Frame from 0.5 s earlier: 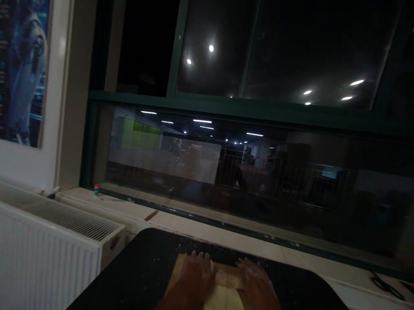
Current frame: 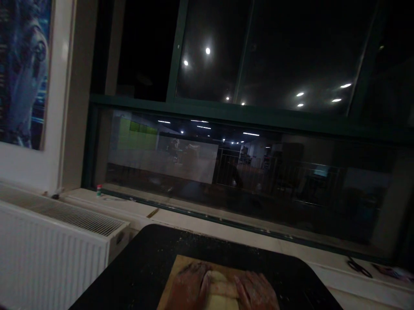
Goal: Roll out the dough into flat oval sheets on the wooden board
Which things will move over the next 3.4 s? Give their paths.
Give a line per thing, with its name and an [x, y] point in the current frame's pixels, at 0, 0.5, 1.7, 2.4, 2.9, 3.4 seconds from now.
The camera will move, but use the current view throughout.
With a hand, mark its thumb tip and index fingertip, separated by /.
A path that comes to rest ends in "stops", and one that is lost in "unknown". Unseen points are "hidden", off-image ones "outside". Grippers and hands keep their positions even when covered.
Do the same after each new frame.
wooden rolling pin: [224, 289] [225, 286] [228, 306] [222, 272] [231, 300] outside
left hand: [205, 276]/[211, 271] [209, 269]/[212, 262] outside/[224, 289] [209, 254]/[208, 252] [219, 306]/[222, 284] outside/[228, 294]
right hand: [245, 289]/[234, 280] [246, 283]/[232, 267] [242, 305]/[235, 288] [230, 246]/[227, 250] [250, 302]/[242, 287] outside/[244, 292]

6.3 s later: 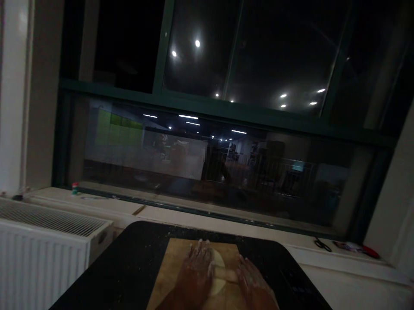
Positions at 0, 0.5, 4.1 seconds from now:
wooden rolling pin: [224, 274] [211, 280] [207, 259]
left hand: [210, 265]/[214, 251] [195, 280]/[201, 261] [196, 244]/[195, 241]
right hand: [241, 279]/[235, 266] [229, 283]/[226, 267] [217, 237]/[219, 243]

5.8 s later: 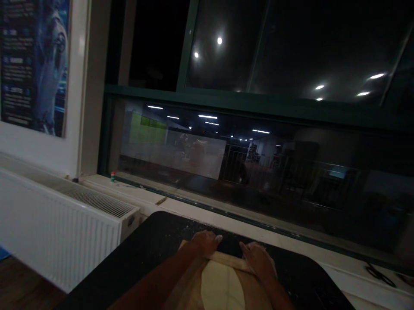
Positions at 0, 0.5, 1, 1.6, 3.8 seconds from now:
wooden rolling pin: [228, 261] [231, 299] [228, 293] [228, 265] outside
left hand: [217, 244]/[218, 242] [208, 298]/[217, 280] [215, 275]/[219, 258] [218, 242]/[215, 241] [205, 281]/[212, 257]

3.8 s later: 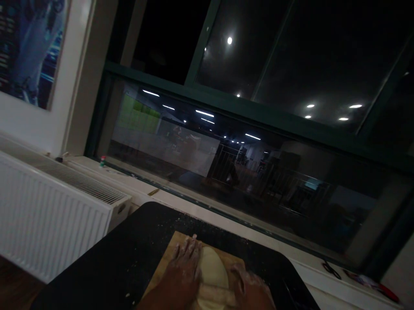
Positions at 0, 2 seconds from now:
left hand: [195, 267]/[203, 247] [204, 285]/[207, 265]

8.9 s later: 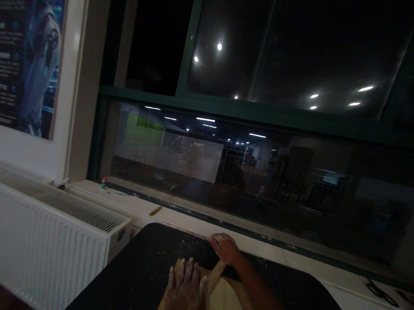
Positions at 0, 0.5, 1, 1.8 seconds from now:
wooden rolling pin: [213, 278] [237, 290] [216, 274] outside
left hand: [201, 279]/[200, 267] outside/[235, 296] [206, 281]/[211, 268] outside/[230, 298]
right hand: [212, 239]/[210, 243] [244, 272]/[237, 262] [222, 247]/[218, 246] outside/[248, 300]

